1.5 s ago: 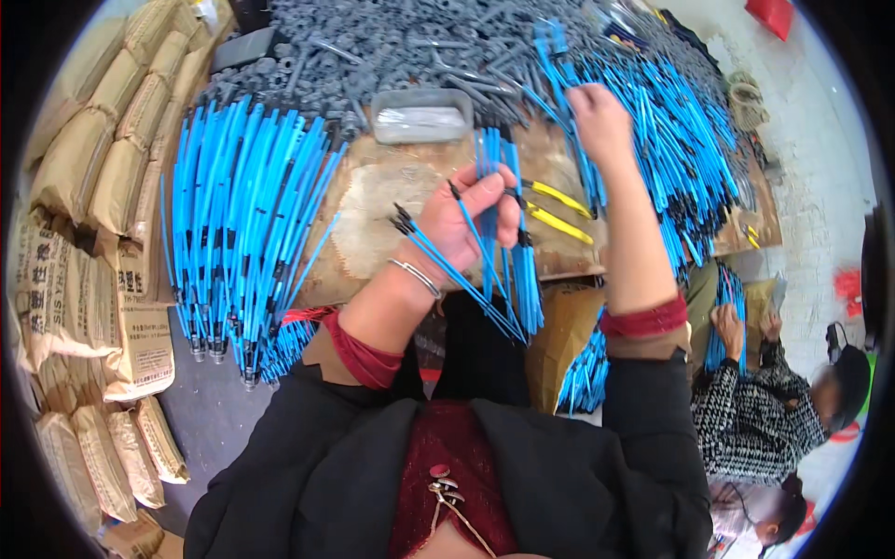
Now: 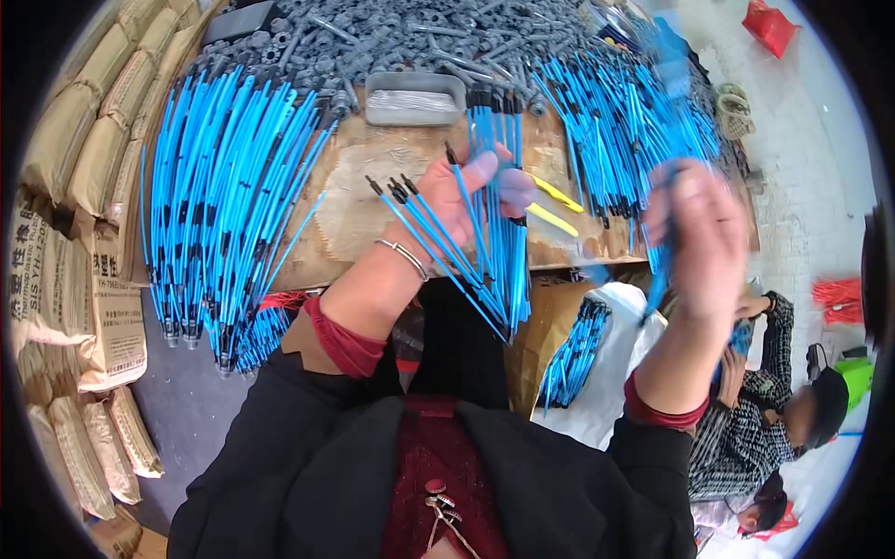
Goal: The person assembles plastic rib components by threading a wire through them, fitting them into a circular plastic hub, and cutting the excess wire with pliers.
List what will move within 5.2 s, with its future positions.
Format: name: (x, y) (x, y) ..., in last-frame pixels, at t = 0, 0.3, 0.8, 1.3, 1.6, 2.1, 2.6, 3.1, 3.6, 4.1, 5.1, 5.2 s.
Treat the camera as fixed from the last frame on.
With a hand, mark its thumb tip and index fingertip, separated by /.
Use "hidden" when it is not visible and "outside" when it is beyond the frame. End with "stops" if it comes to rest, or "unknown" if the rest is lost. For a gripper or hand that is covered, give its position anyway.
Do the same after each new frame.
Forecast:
bundle of blue plastic ribs: (495, 217) (497, 221) (498, 216) (504, 220) (503, 213) (503, 210) (509, 237) (481, 380) (442, 297) (408, 278) (409, 298) (409, 305)
blue plastic rib with black joints: (671, 189) (535, 233) (531, 230) hidden hidden hidden hidden hidden hidden hidden hidden hidden
blue plastic rib with black joints: hidden hidden hidden hidden hidden (572, 50) (552, 225) (529, 334) hidden hidden hidden hidden
left hand: (486, 157)/(501, 156) (495, 167)/(501, 158) (495, 182)/(506, 169) (493, 184)/(509, 177) (496, 172)/(509, 164) (497, 165)/(508, 160) (508, 185)/(516, 176) (487, 368)/(504, 329) (458, 292)/(463, 265) (432, 264)/(433, 242) (431, 292)/(433, 268) (429, 299)/(432, 277)
right hand: (667, 175)/(652, 170) (534, 223)/(534, 233) (535, 231)/(542, 239) (582, 114)/(586, 107) (586, 123)/(589, 116) (575, 65)/(581, 58) (563, 231)/(566, 228) (529, 350)/(529, 333) (534, 277)/(532, 248) (476, 280)/(474, 257) (436, 271)/(439, 261) (435, 277)/(443, 255)

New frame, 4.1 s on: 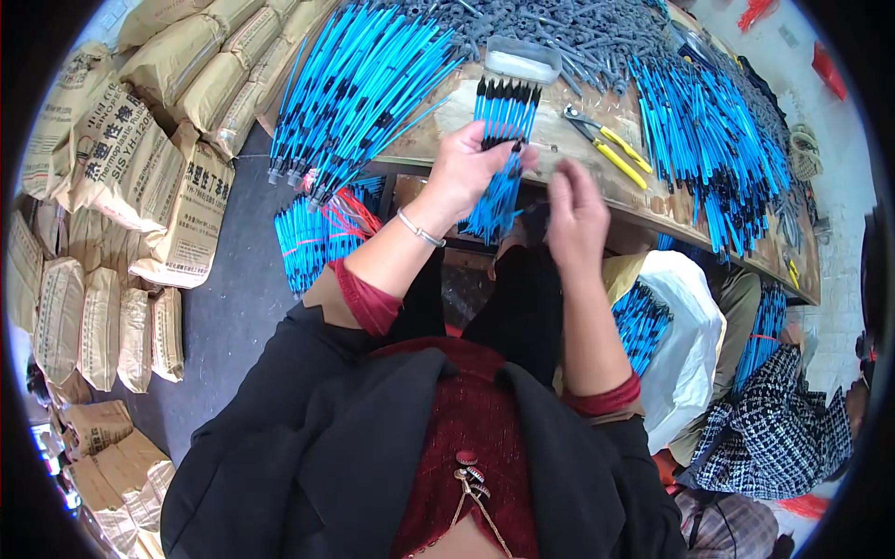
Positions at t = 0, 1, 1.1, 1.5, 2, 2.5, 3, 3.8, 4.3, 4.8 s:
bundle of blue plastic ribs: (499, 157) (496, 175) (496, 179) (477, 252) (497, 184) (480, 210) (489, 172) stops
thin metal wire: hidden hidden hidden hidden hidden hidden hidden (531, 61) (513, 128) hidden
left hand: (520, 146)/(524, 133) (516, 171)/(520, 154) (513, 178)/(518, 160) (497, 262)/(506, 251) (508, 183)/(517, 175) (496, 200)/(506, 195) (504, 168)/(513, 166) (502, 166)/(511, 160) (506, 171)/(516, 163) (502, 168)/(510, 158)
right hand: (554, 176)/(555, 164) (522, 152)/(526, 151) (522, 153)/(530, 143) (484, 221)/(480, 188) (556, 89)/(559, 62) (468, 137)/(461, 102) (535, 58)/(530, 52) (545, 62)/(543, 64) (512, 135)/(524, 122) (549, 131)/(552, 130)

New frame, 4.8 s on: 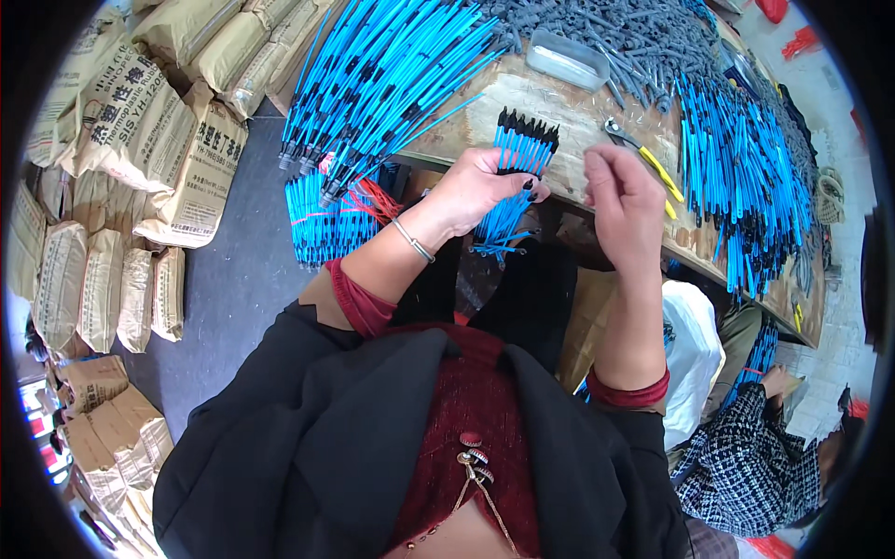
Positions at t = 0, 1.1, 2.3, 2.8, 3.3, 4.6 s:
thin metal wire: hidden hidden (580, 142) (578, 134) (577, 128) (573, 119)
right hand: (590, 156)/(592, 153) (457, 293)/(450, 294) (599, 160)/(594, 142) (604, 152)/(593, 134) (605, 145)/(590, 127) (588, 137)/(580, 120)

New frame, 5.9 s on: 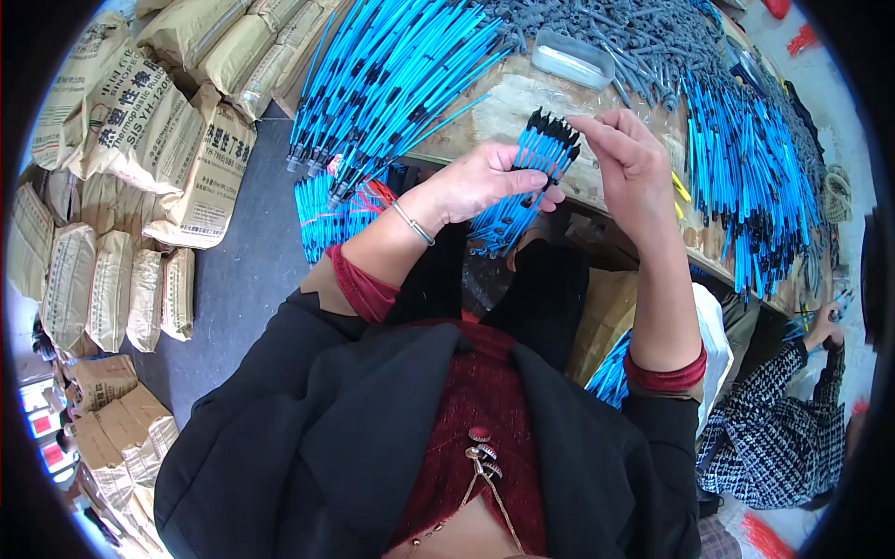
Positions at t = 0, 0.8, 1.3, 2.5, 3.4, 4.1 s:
bundle of blue plastic ribs: (529, 177) (527, 174) (529, 172) (508, 196) (525, 194) (527, 194)
thin metal wire: (571, 119) (567, 116) (565, 119) hidden (522, 179) (528, 180)
left hand: (544, 179)/(559, 173) (539, 185)/(557, 176) (538, 187)/(556, 179) (529, 202)/(541, 197) (532, 209)/(554, 200) (538, 209)/(555, 198)
right hand: (592, 137)/(579, 122) (586, 139)/(573, 120) (593, 144)/(575, 121) (611, 102)/(610, 88) (596, 49)/(595, 49) (625, 202)/(618, 182)

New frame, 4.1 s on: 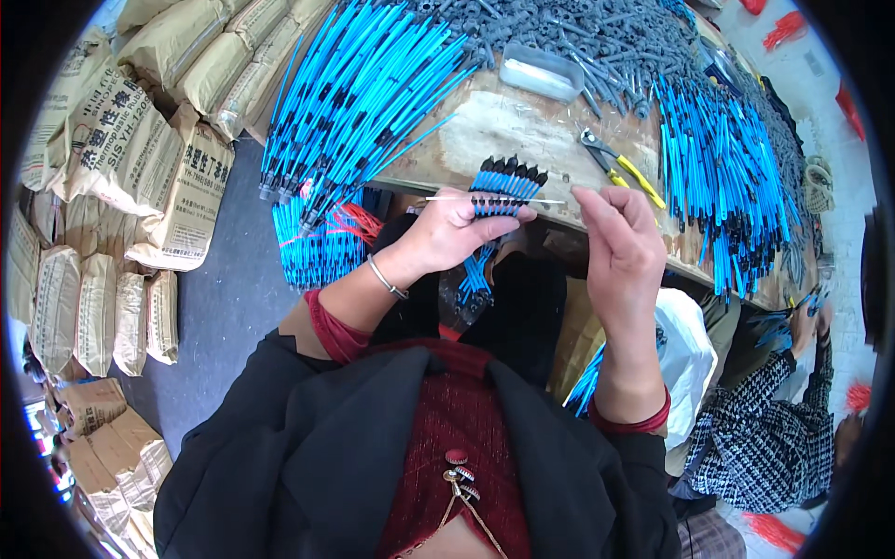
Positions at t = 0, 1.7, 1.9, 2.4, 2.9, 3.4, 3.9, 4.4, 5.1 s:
right hand: (592, 218)/(584, 198) (587, 205)/(588, 191) (587, 199)/(587, 185) (588, 192)/(585, 177) (581, 191)/(575, 178) (576, 189)/(569, 177) (567, 191)/(565, 174) (574, 187)/(573, 168) (580, 183)/(573, 168)

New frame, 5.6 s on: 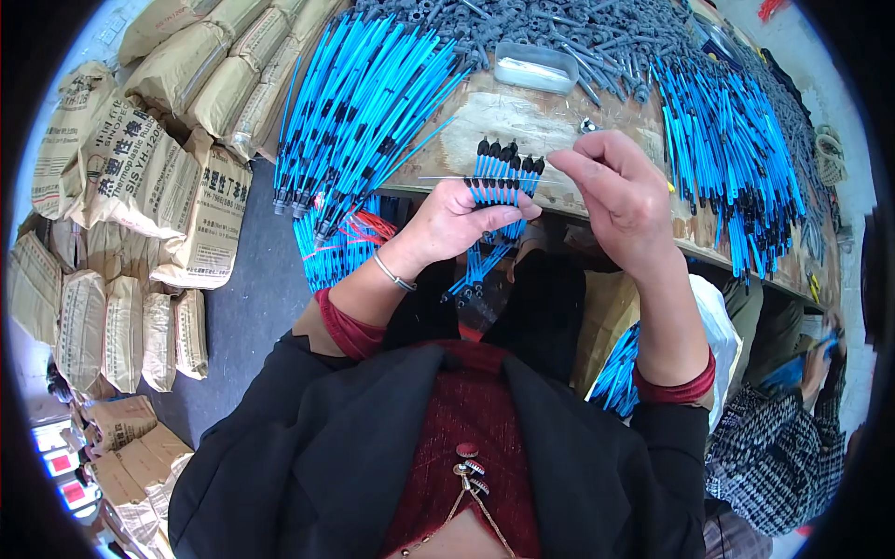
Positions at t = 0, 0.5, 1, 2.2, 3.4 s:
right hand: (575, 170)/(560, 154) (564, 176)/(558, 157) (566, 173)/(555, 149) (549, 182)/(538, 156) (546, 185)/(537, 152)

